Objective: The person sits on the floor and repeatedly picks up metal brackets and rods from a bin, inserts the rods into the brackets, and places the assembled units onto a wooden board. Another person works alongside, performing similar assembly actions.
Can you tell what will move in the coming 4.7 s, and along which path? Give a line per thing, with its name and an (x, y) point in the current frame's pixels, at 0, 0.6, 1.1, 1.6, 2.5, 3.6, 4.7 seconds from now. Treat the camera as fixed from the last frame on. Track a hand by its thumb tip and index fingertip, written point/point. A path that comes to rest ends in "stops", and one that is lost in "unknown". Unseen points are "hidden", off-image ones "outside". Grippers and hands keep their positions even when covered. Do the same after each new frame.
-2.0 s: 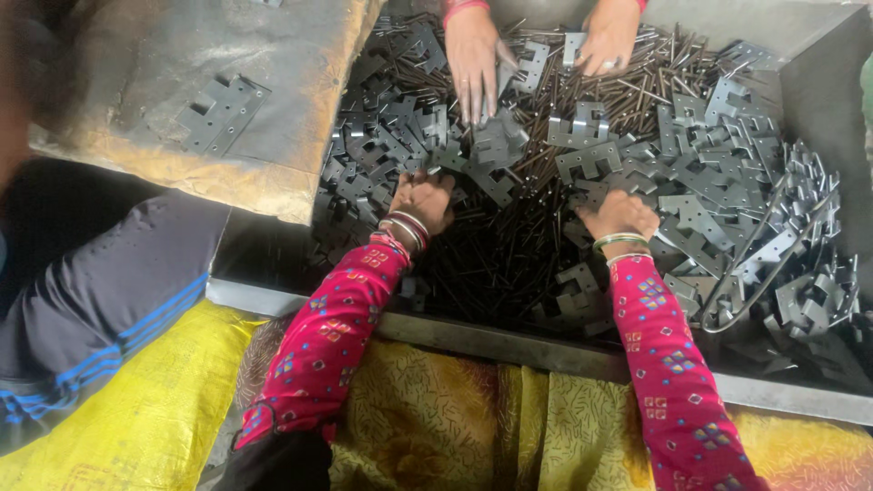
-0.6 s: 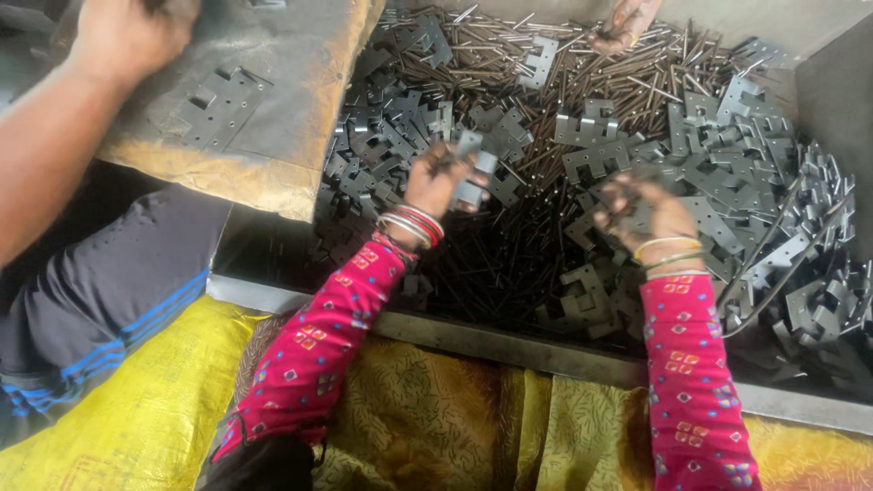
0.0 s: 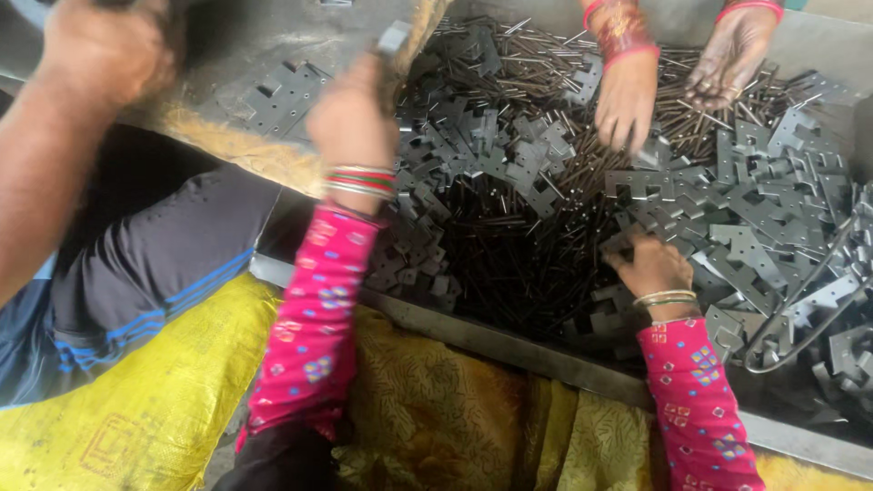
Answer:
notched steel hinge bracket: (390, 44) (273, 93) (273, 93) (273, 93) hidden hidden hidden
notched steel hinge bracket: (396, 37) (297, 100) (297, 100) (297, 100) hidden hidden hidden
notched steel hinge bracket: (628, 235) (621, 215) (680, 230) (547, 239) (631, 233) (286, 97) (286, 97)
notched steel hinge bracket: hidden hidden (465, 167) (475, 157) (510, 182) (255, 88) (255, 88)
notched steel hinge bracket: hidden hidden hidden hidden hidden (636, 237) (517, 253)
left hand: (371, 95)/(375, 69) (458, 152)/(467, 133) (459, 205)/(461, 200) (463, 183)/(474, 165) (517, 163)/(515, 158) (479, 186)/(477, 171) (494, 181)/(489, 171)
right hand: (606, 262)/(627, 245) (659, 208)/(663, 203) (741, 207)/(681, 201) (549, 264)/(559, 243) (645, 199)/(622, 197) (631, 258)/(656, 240) (538, 271)/(539, 261)

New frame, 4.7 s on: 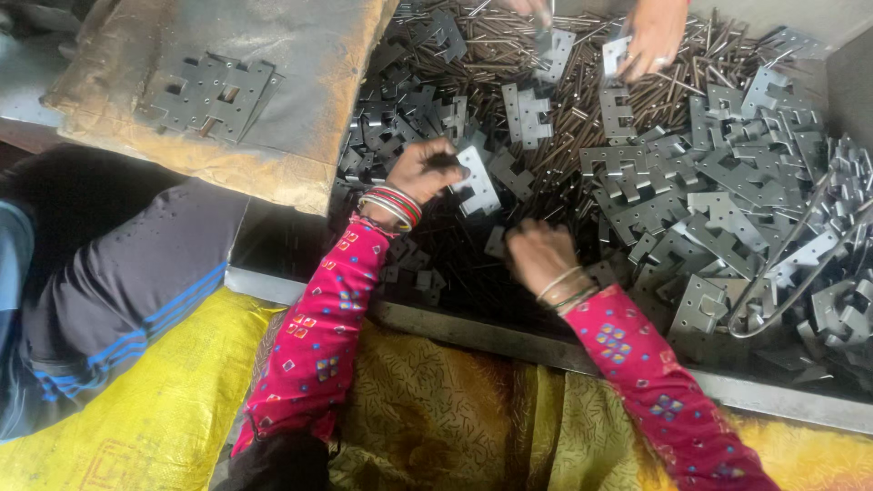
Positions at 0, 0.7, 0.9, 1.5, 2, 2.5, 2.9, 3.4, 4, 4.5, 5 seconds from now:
notched steel hinge bracket: (499, 241) (543, 215) (499, 146) (259, 102) hidden hidden hidden hidden hidden hidden hidden
notched steel hinge bracket: (475, 180) (536, 215) (493, 151) (226, 99) hidden hidden hidden hidden hidden hidden hidden
notched steel hinge bracket: hidden hidden hidden (616, 210) (677, 225) (489, 256) (623, 198) (534, 194) (233, 76) (259, 77) hidden
notched steel hinge bracket: hidden hidden hidden hidden hidden (465, 172) (443, 144) (522, 196) (213, 81) (234, 72) hidden
notched steel hinge bracket: hidden hidden hidden hidden hidden hidden hidden hidden (700, 227) (720, 237) (542, 246)
left hand: (468, 170)/(462, 160) (542, 237)/(533, 202) (473, 185)/(474, 153) (402, 130)/(402, 110) (414, 190)/(411, 191) (457, 150)/(462, 149) (444, 122)/(444, 117) (516, 216)/(522, 185) (304, 98)/(261, 49) (418, 205)/(415, 196) (476, 191)/(475, 168)
right hand: (521, 258)/(521, 247) (557, 197)/(526, 196) (556, 225)/(574, 206) (632, 203)/(641, 198) (743, 181)/(666, 190) (507, 268)/(497, 257) (619, 183)/(606, 177) (560, 220)/(558, 203) (671, 241)/(699, 230) (771, 207)/(750, 214) (561, 263)/(556, 247)

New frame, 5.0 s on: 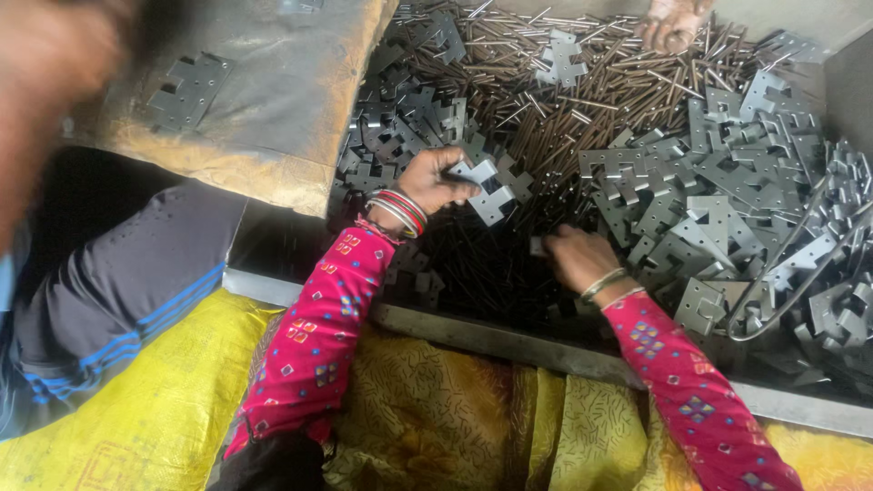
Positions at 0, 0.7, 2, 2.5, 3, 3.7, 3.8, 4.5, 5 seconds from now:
notched steel hinge bracket: (542, 245) (572, 241) (259, 96) hidden hidden hidden hidden hidden hidden
notched steel hinge bracket: (482, 188) (533, 220) (229, 92) hidden hidden hidden hidden hidden hidden
notched steel hinge bracket: hidden hidden (716, 234) (525, 233) (648, 217) (528, 183) (492, 124) (261, 101) (261, 101)
notched steel hinge bracket: hidden hidden hidden (381, 160) (471, 130) (520, 188) (484, 130) (228, 93) (228, 93)
notched steel hinge bracket: hidden hidden hidden hidden hidden hidden hidden (755, 246) (615, 224)
thin metal rod: hidden hidden hidden (522, 233) (632, 213) hidden hidden hidden hidden
left hand: (475, 189)/(474, 167) (562, 235)/(546, 198) (404, 184)/(398, 174) (398, 174)/(391, 158) (450, 132)/(455, 122) (498, 219)/(505, 190) (455, 170)/(464, 141) (429, 172)/(420, 167) (409, 170)/(407, 166)
right hand: (561, 262)/(556, 246) (588, 211)/(563, 209) (741, 212)/(720, 217) (528, 248)/(537, 237) (666, 182)/(654, 180) (587, 278)/(611, 268) (593, 293)/(603, 269) (759, 245)/(764, 228) (608, 244)/(630, 241)

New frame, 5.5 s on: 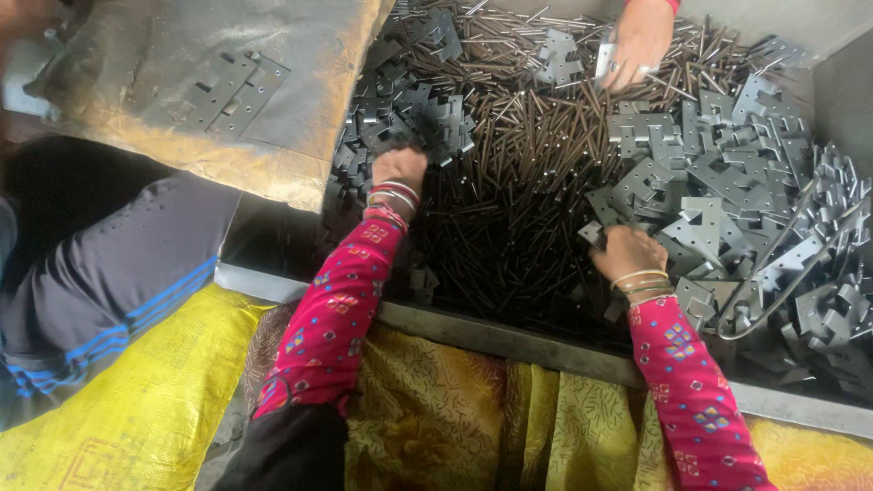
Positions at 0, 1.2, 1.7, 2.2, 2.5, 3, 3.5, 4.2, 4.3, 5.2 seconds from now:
notched steel hinge bracket: (595, 235) (513, 168) hidden hidden hidden hidden hidden hidden hidden hidden
notched steel hinge bracket: (406, 142) (501, 177) hidden hidden hidden hidden hidden hidden hidden hidden
notched steel hinge bracket: hidden (640, 191) (624, 189) (710, 191) (620, 215) (617, 192) (596, 228) (231, 69) (243, 73) hidden
notched steel hinge bracket: hidden hidden (481, 199) (489, 196) (487, 199) (480, 156) (523, 183) (217, 73) (229, 69) hidden
notched steel hinge bracket: hidden hidden hidden hidden hidden hidden hidden (610, 199) (600, 197) (561, 195)
thin metal rod: hidden hidden hidden hidden (630, 223) (613, 195) hidden hidden hidden hidden
left hand: (410, 167)/(412, 172) (491, 188)/(496, 161) (239, 86)/(196, 31) (493, 216)/(510, 204) (490, 208)/(495, 196) (461, 154)/(461, 124) (533, 199)/(524, 175) (228, 97)/(206, 60) (270, 97)/(223, 58) (450, 165)/(446, 153)
right hand: (593, 256)/(605, 245) (547, 221)/(546, 212) (607, 219)/(626, 202) (776, 192)/(746, 183) (649, 175)/(631, 199) (602, 194)/(621, 192) (604, 200)/(577, 198) (593, 210)/(614, 204) (589, 212)/(612, 204) (560, 203)/(568, 192)

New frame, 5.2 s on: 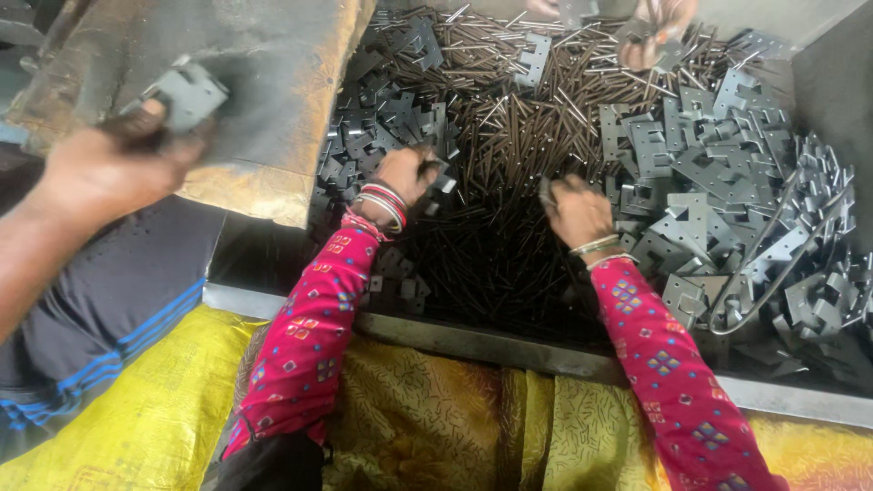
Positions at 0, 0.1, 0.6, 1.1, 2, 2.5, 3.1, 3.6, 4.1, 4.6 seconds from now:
U-shaped metal tongs: (771, 259) (771, 259) (771, 259) (771, 259) (771, 259) (771, 259) (771, 259) (781, 239) (764, 272) (746, 230)
notched steel hinge bracket: (550, 192) (576, 180) (548, 219) (282, 53) (235, 116) stops
notched steel hinge bracket: (436, 177) (439, 189) (483, 198) (274, 60) (205, 111) stops
notched steel hinge bracket: hidden hidden hidden (707, 182) (720, 193) (492, 228) (581, 218) (333, 62) (279, 89) (228, 115)
notched steel hinge bracket: hidden hidden hidden hidden (384, 158) (431, 165) (487, 208) (328, 70) (262, 93) (198, 115)
left hand: (437, 167)/(433, 155) (437, 157)/(437, 153) (506, 191)/(500, 176) (254, 99)/(254, 52) (408, 197)/(400, 170) (418, 137)/(437, 148) (505, 200)/(490, 186) (310, 117)/(312, 73) (237, 113)/(212, 86) (302, 273)/(302, 257)
right hand: (549, 200)/(557, 189) (563, 181)/(574, 176) (553, 183)/(533, 194) (672, 197)/(712, 198) (729, 169)/(711, 162) (512, 235)/(497, 225) (572, 199)/(556, 194) (716, 241)/(769, 246) (731, 268)/(758, 294) (768, 275)/(764, 268)

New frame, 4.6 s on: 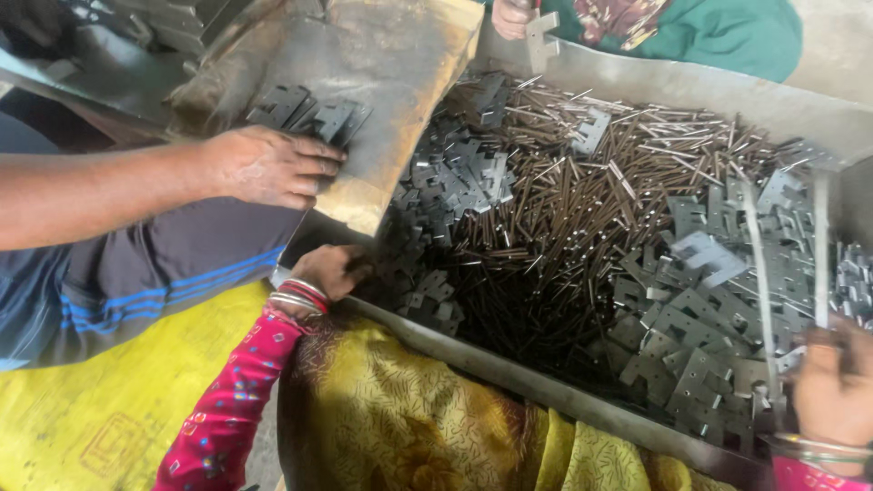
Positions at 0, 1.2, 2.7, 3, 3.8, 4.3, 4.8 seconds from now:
U-shaped metal tongs: (791, 293) (713, 265) (539, 311) (643, 329) (392, 261) (535, 280) (432, 231)
left hand: (372, 266)/(372, 252) (367, 258)/(348, 250) (365, 254)/(340, 254) (360, 250)/(338, 249) (350, 238)/(340, 232) stops
right hand: (808, 347)/(805, 341) (720, 291)/(763, 281) (611, 329)/(578, 297) (737, 359)/(697, 319) (442, 271)/(415, 244) (623, 316)/(592, 265) (507, 240)/(472, 214)

